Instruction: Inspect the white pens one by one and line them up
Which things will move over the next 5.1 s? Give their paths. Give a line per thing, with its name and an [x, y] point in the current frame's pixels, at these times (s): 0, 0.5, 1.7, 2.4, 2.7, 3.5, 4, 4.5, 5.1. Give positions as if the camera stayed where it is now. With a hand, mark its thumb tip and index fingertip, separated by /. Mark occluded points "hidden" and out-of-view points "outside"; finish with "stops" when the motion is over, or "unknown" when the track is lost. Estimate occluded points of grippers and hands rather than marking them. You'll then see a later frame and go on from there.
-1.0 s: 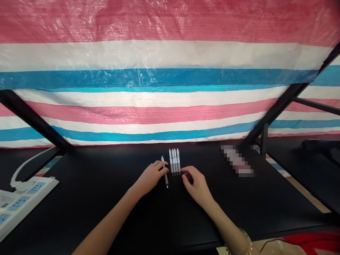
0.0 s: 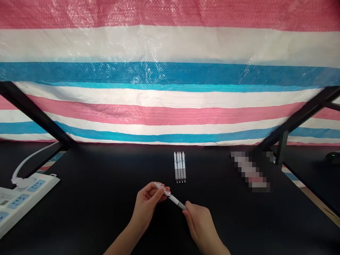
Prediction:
white pen with grey grip: [171, 197] [172, 193] [170, 188] [175, 194] [173, 195] [173, 195] [172, 195] [167, 192] [165, 198]
left hand: [164, 187]/[164, 187] [161, 183]/[162, 182] [152, 179]/[154, 177] [163, 186]/[162, 186] [165, 188]/[163, 189] [165, 186]/[164, 188] [165, 187]/[164, 188] [165, 186]/[164, 178] [165, 187]/[161, 172]
right hand: [183, 209]/[187, 220] [192, 202]/[192, 217] [199, 202]/[199, 201] [192, 202]/[191, 199] [192, 204]/[188, 204] [192, 204]/[189, 195] [189, 206]/[186, 213] [180, 210]/[175, 208] [181, 211]/[175, 199]

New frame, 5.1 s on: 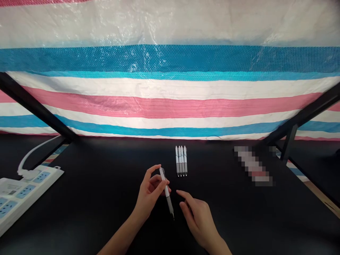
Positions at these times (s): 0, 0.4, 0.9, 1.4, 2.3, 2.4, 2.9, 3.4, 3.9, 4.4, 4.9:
white pen with grey grip: [166, 191] [164, 190] [159, 193] [168, 159] stops
white pen with grey grip: [177, 161] [177, 161] [177, 161] [177, 161] [188, 163] [193, 169] [167, 171] [168, 178] stops
left hand: [166, 181]/[161, 166] [163, 180]/[158, 165] [155, 180]/[150, 169] [172, 153]/[170, 143] [171, 173]/[170, 168] [171, 172]/[170, 169] [166, 163]/[168, 162] [168, 166]/[171, 167] [167, 163]/[169, 163] stops
right hand: [182, 203]/[176, 192] [181, 204]/[176, 192] [182, 201]/[177, 191] [183, 193]/[174, 187] [197, 169]/[196, 164] [197, 174]/[195, 170] [176, 201]/[165, 200] [171, 194]/[164, 206] [174, 189]/[168, 199] [174, 191]/[169, 197] [175, 190]/[169, 194]

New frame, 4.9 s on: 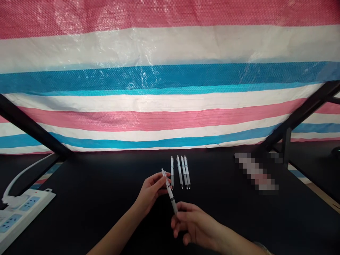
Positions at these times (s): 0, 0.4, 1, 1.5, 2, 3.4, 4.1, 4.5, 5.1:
left hand: [167, 176]/[170, 175] [166, 176]/[170, 175] [155, 168]/[158, 166] [169, 181]/[169, 182] [167, 180]/[168, 180] [167, 179]/[169, 178] [168, 180]/[166, 168] stops
right hand: [179, 208]/[173, 213] [178, 206]/[172, 218] [177, 226]/[180, 220] [177, 221]/[181, 220] [179, 203]/[174, 215] [179, 202]/[174, 209] [181, 202]/[170, 208] stops

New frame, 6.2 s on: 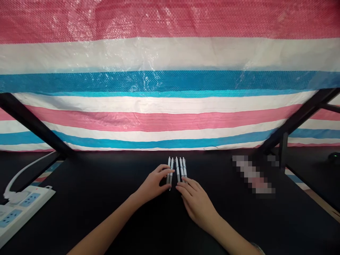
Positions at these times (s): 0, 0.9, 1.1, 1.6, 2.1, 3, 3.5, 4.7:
white pen with grey grip: [178, 171] [181, 177] [185, 180] [176, 182] [168, 193] stops
left hand: [171, 186]/[176, 172] [169, 188]/[176, 185] [164, 183]/[168, 178] [163, 179]/[163, 171] [163, 182]/[166, 177] stops
right hand: [185, 197]/[174, 189] [181, 199]/[179, 201] [192, 189]/[189, 187] [189, 191]/[192, 195] [175, 204]/[168, 218] [175, 207]/[172, 215] [177, 202]/[173, 213] [173, 213]/[178, 212]

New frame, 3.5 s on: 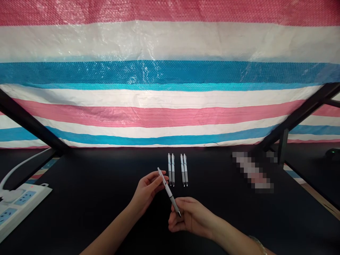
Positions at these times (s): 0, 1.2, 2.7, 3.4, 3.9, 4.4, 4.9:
white pen with grey grip: [169, 191] [169, 191] [168, 191] [169, 187] [167, 185] stops
right hand: [177, 199]/[174, 210] [174, 209]/[179, 209] [175, 208]/[180, 209] [177, 200]/[178, 207] [178, 194]/[175, 203] [181, 188]/[175, 207] [179, 192]/[177, 206]

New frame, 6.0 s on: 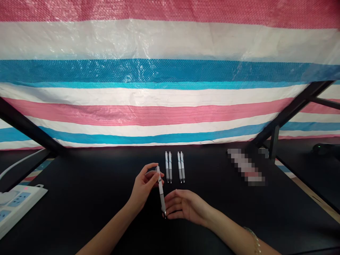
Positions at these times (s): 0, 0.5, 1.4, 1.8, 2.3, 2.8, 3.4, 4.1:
white pen with grey grip: [161, 191] [160, 189] [162, 165] [164, 167] stops
white pen with grey grip: [180, 166] [180, 166] [180, 166] [180, 166] [179, 167] [181, 172] [162, 188] [166, 189]
left hand: [160, 173]/[158, 165] [159, 172]/[156, 165] [166, 155]/[163, 150] [166, 176]/[162, 165] [161, 183]/[161, 174] [159, 182]/[160, 174] [158, 176]/[160, 174] [163, 180]/[164, 178]
right hand: [177, 189]/[167, 201] [177, 190]/[167, 200] [175, 198]/[167, 202] [184, 191]/[173, 183] [178, 191]/[176, 191] [183, 188]/[175, 186] [172, 205]/[173, 196] [171, 200]/[169, 215]

